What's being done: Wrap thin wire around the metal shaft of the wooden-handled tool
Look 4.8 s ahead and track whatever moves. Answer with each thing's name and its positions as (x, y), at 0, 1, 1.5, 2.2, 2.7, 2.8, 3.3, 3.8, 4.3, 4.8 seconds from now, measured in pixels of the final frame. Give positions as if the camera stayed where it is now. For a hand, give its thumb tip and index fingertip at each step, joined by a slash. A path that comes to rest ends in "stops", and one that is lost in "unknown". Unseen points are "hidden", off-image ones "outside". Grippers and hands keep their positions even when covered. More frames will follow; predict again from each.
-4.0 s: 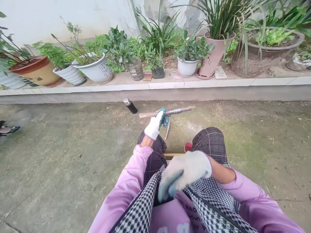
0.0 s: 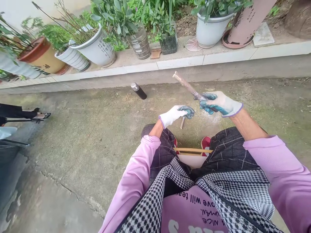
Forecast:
wooden-handled metal tool: (193, 92) (218, 71) (201, 79) (203, 81) (209, 80) (207, 81) (218, 74) (221, 73) (215, 76) (200, 87)
thin wire: (196, 105) (200, 90) (190, 88) (194, 103) (195, 101) (193, 102) (196, 98) (195, 98) (195, 101) (187, 99)
left hand: (192, 113)/(191, 113) (190, 110)/(188, 106) (183, 96)/(184, 97) (188, 112)/(188, 112) (190, 104)/(190, 100) (187, 100)/(190, 100) (187, 108)/(188, 99) (187, 105)/(186, 104) (190, 104)/(187, 107) (182, 100)/(182, 99)
right hand: (197, 107)/(197, 102) (212, 89)/(212, 84) (202, 100)/(202, 93) (193, 101)/(201, 97) (194, 100)/(203, 95) (192, 103)/(201, 97) (199, 97)/(207, 93) (201, 93)/(209, 92) (200, 97)/(206, 94) (189, 109)/(196, 105)

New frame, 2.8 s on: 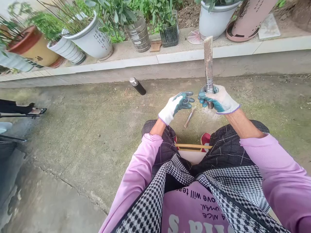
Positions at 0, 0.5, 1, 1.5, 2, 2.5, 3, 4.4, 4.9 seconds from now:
wooden-handled metal tool: (209, 75) (222, 68) (225, 67) (219, 70) (202, 81) (207, 77) (214, 78) (270, 59) (271, 57)
thin wire: (194, 98) (198, 93) (197, 94) (197, 97) (188, 94) (191, 99) (191, 91) (213, 87) (210, 84)
left hand: (189, 96)/(191, 96) (188, 103)/(189, 95) (188, 101)/(187, 99) (191, 99)/(188, 103) (183, 96)/(182, 95) (183, 105)/(186, 102) (185, 92)/(180, 96) (188, 101)/(185, 102) (181, 96)/(180, 96)
right hand: (194, 98)/(203, 92) (201, 92)/(209, 88) (204, 88)/(211, 87) (202, 92)/(208, 89) (190, 104)/(197, 100) (192, 102)/(199, 99) (198, 93)/(206, 91) (238, 71)/(249, 72) (236, 73)/(248, 73)

